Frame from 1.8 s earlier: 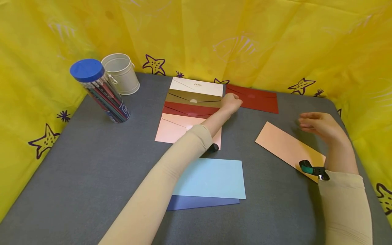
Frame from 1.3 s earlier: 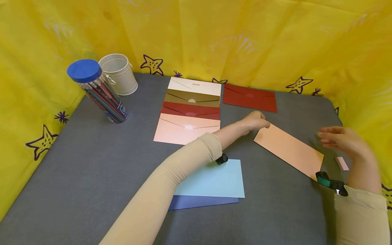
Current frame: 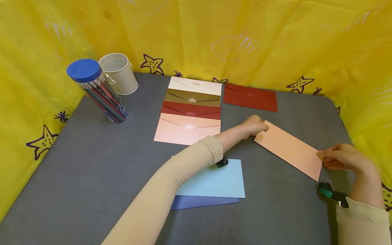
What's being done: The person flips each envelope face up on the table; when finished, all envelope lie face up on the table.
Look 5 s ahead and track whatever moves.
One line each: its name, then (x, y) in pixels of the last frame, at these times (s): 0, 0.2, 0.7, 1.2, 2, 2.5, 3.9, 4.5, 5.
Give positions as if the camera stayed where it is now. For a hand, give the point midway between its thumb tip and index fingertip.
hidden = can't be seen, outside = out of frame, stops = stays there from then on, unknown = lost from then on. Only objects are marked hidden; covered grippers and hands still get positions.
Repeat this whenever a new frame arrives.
peach envelope: (288, 149) (288, 148) (285, 137) (286, 120) (270, 103) (257, 105) (249, 108) stops
left hand: (263, 130) (262, 129) (258, 123) (254, 111) (236, 95) (227, 97) (222, 104) (230, 120) (223, 155)
right hand: (321, 156) (319, 155) (314, 143) (321, 124) (306, 109) (293, 109) (278, 117) (263, 125) (239, 151)

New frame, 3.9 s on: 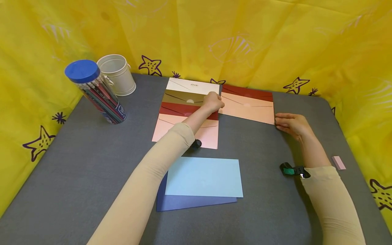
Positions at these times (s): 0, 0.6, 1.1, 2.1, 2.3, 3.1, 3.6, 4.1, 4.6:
light blue envelope: (204, 177) (204, 177) (204, 177) (204, 177) (205, 176) (229, 146) (248, 131) (260, 113) (260, 108)
left hand: (220, 104) (228, 121) (221, 155) (213, 165) (213, 164) (210, 132) (216, 117) (226, 105) (225, 102)
right hand: (275, 117) (260, 125) (237, 151) (233, 167) (234, 165) (261, 140) (281, 130) (294, 116) (295, 113)

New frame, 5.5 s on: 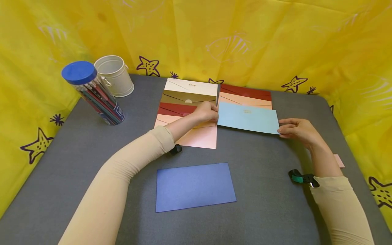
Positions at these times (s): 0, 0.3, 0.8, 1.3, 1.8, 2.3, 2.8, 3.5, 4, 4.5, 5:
dark blue envelope: (195, 187) (195, 187) (195, 187) (195, 187) (195, 187) (195, 187) (197, 183) (230, 150) (247, 138) (258, 124) (260, 115)
left hand: (216, 115) (213, 116) (213, 115) (219, 126) (212, 167) (210, 172) (212, 167) (208, 137) (213, 124) (220, 117) (223, 111)
right hand: (278, 127) (278, 128) (277, 128) (271, 129) (234, 156) (224, 174) (227, 167) (262, 143) (282, 134) (295, 127) (299, 121)

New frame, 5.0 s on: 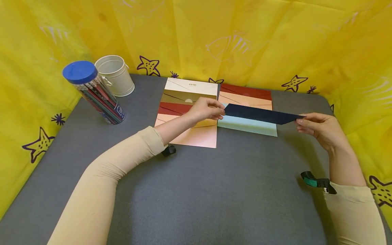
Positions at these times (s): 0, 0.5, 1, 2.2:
dark blue envelope: (260, 114) (258, 120) (254, 128) hidden
left hand: (223, 110) (222, 116) (220, 121) unknown
right hand: (299, 120) (297, 126) (288, 134) unknown

